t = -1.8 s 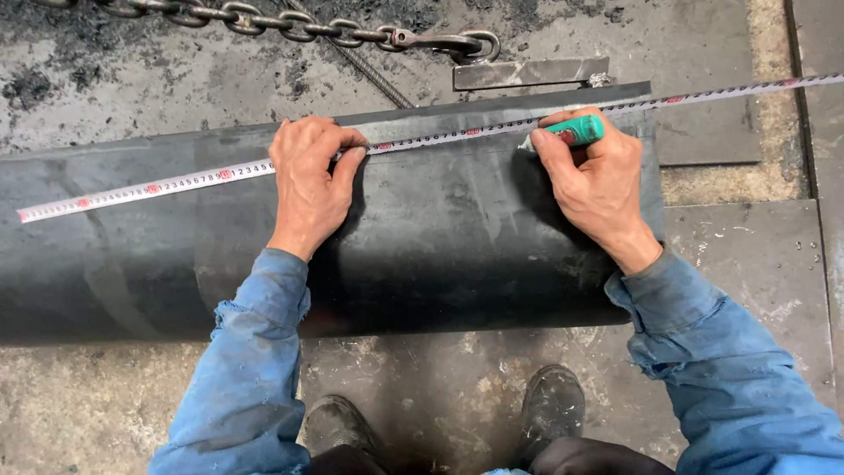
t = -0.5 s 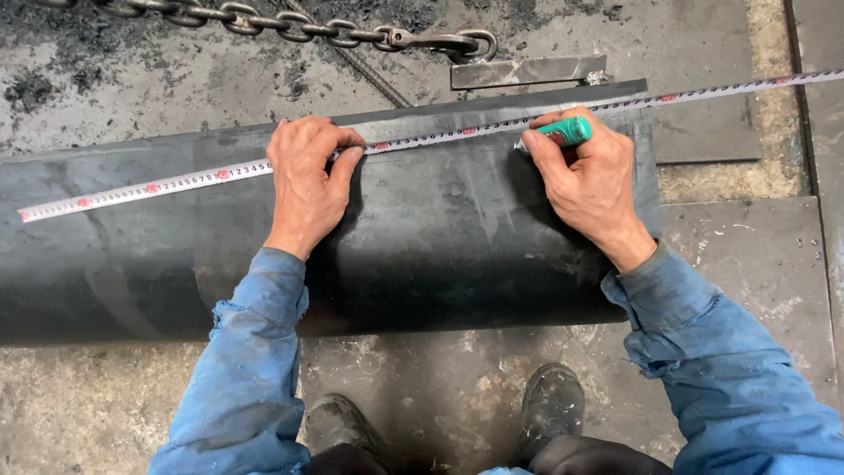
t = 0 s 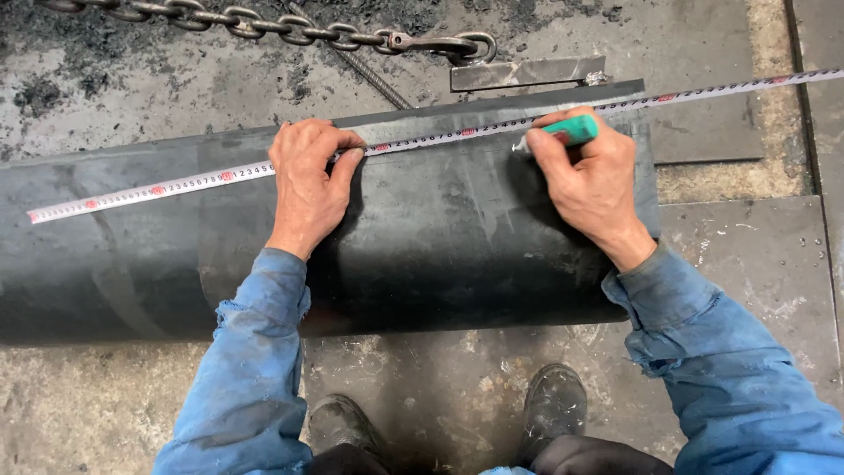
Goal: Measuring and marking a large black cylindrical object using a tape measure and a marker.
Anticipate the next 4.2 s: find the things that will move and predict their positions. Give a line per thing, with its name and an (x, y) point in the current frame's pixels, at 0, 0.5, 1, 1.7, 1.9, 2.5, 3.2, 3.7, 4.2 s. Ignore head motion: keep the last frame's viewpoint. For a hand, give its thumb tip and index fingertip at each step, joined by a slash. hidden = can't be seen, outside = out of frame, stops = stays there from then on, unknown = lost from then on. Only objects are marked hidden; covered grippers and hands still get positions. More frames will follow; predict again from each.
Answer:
white measuring tape strip: (382, 148) (316, 156) (239, 188) (277, 174) (272, 175) (270, 172) (266, 169) (276, 164) (291, 157)
green marker with white tip: (561, 133) (691, 42) (664, 79) (614, 107) (609, 106) (605, 103) (599, 102) (609, 91) (620, 103)
left hand: (358, 155)/(354, 146) (293, 161)/(288, 152) (185, 195)/(174, 197) (184, 193)/(179, 190) (182, 190)/(175, 186) (181, 187)/(176, 184) (183, 179)/(172, 175) (188, 176)/(179, 174) (188, 173)/(179, 171)
right hand: (537, 132)/(543, 131) (642, 35)/(654, 17) (606, 116)/(624, 91) (566, 145)/(577, 116) (563, 147)/(574, 116) (557, 150)/(565, 120) (554, 141)/(566, 117) (564, 130)/(577, 116) (586, 128)/(598, 109)

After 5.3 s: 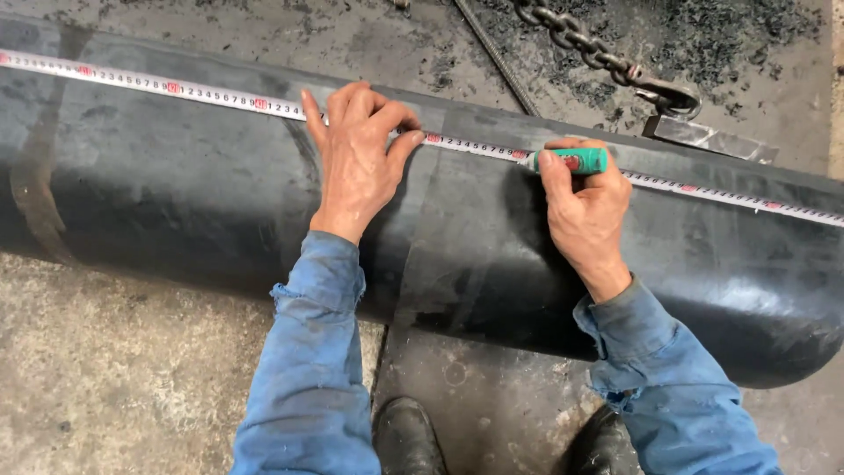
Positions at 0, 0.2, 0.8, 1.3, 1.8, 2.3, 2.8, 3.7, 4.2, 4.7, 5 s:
white measuring tape strip: (435, 139) (433, 139) (432, 138) (434, 138) (435, 142) (432, 143) (432, 135) (441, 144) (390, 133) (345, 124) (341, 123)
green marker with white tip: (567, 161) (564, 162) (560, 161) (560, 163) (581, 155) (544, 72) (504, 76) (525, 82) (495, 58) (288, 114) (279, 115)
left hand: (421, 137)/(414, 132) (421, 138)/(413, 132) (421, 139)/(414, 134) (421, 138)/(413, 133) (421, 140)/(414, 133) (418, 141)/(411, 136) (420, 138)/(411, 123) (231, 103)/(224, 90) (230, 104)/(217, 94) (227, 105)/(211, 93) (224, 104)/(209, 93)
right hand: (547, 152)/(554, 149) (544, 155)/(551, 152) (539, 156)/(547, 152) (539, 158)/(547, 154) (568, 144)/(567, 145) (503, 122)/(513, 85) (473, 143)/(480, 98) (484, 159)/(510, 96) (461, 120)/(471, 69) (267, 105)/(280, 98) (257, 107)/(271, 103)

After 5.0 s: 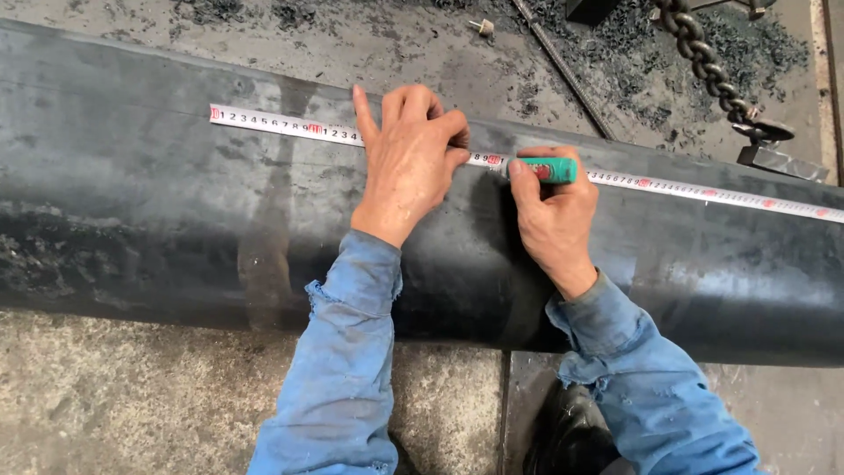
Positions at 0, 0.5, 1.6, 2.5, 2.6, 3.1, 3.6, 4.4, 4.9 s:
white measuring tape strip: (644, 183) (643, 186) (645, 188) (378, 109) (387, 105) (394, 100) (403, 99) (381, 101) hidden
green marker with white tip: (541, 170) (540, 170) (540, 173) (195, 21) (201, 26) (203, 34) (204, 37) outside (572, 412)
left hand: (465, 157)/(460, 148) (463, 159)/(457, 149) (469, 159)/(463, 149) (493, 127)/(476, 81) (497, 126)/(482, 85) (476, 155)/(468, 127) (462, 200)/(459, 182) (495, 133)/(496, 128) (454, 233)/(468, 207)
right hand: (517, 162)/(525, 158) (516, 162)/(524, 158) (520, 166)/(528, 163) (174, 44)/(214, 37) (180, 49)/(220, 40) (181, 55)/(218, 48) (185, 61)/(220, 52) outside (557, 421)/(542, 395)

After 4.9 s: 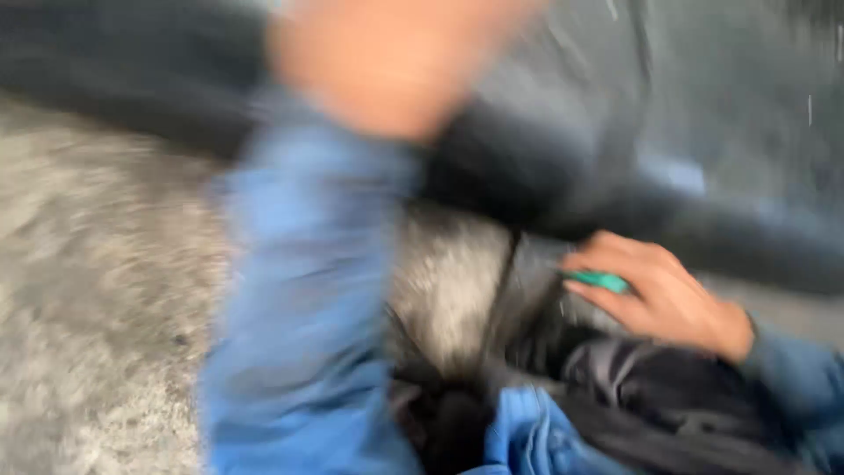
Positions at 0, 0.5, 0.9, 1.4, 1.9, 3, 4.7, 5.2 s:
green marker with white tip: (596, 280) (597, 267) (594, 286) (570, 290) (594, 250) outside hidden hidden
right hand: (578, 287)/(568, 262) (592, 279)/(590, 271) (587, 291)/(589, 285) (566, 298)/(565, 292) (592, 247)/(583, 258) outside unknown

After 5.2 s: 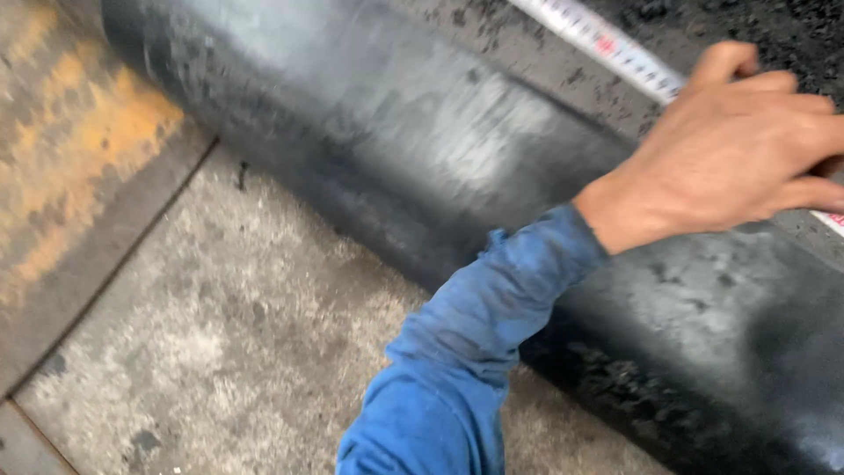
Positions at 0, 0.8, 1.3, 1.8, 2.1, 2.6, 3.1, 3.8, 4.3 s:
white measuring tape strip: (646, 73) (679, 202) (628, 178) (639, 180) (626, 168) (621, 169) (630, 172) (618, 170) (650, 176)
left hand: (843, 204)/(816, 167) (627, 172)/(620, 162) (512, 126)/(504, 119) (455, 97)/(454, 78) (455, 84)/(452, 52) (454, 86)/(446, 53) (472, 85)/(456, 54) (450, 81)/(440, 58) (496, 90)/(506, 63)

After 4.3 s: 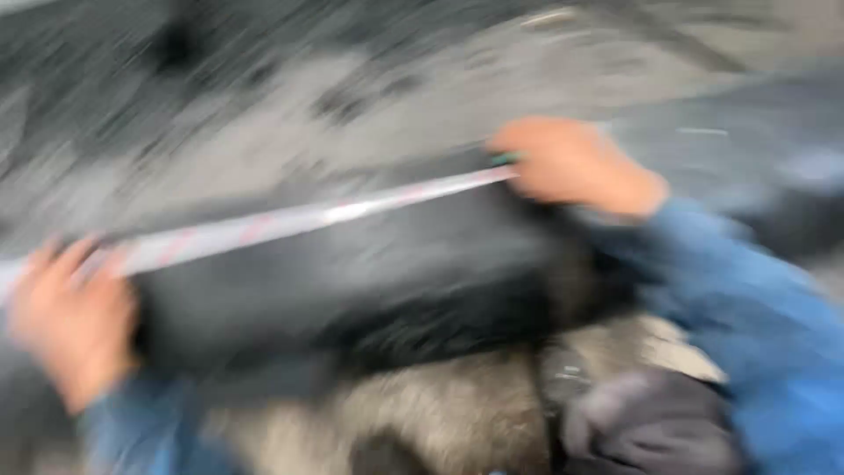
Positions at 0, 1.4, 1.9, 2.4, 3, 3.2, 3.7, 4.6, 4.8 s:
white measuring tape strip: (257, 230) (262, 231) (269, 229) (183, 254) (181, 246) stops
green marker with white tip: (504, 160) (535, 137) (471, 154) (378, 179) (276, 213) (278, 216) stops
left hand: (111, 270)/(92, 250) (127, 271)/(106, 262) (135, 273)/(111, 267) (134, 268)/(109, 263) (136, 260)/(112, 257) stops
right hand: (514, 170)/(495, 148) (520, 155)/(522, 149) unknown

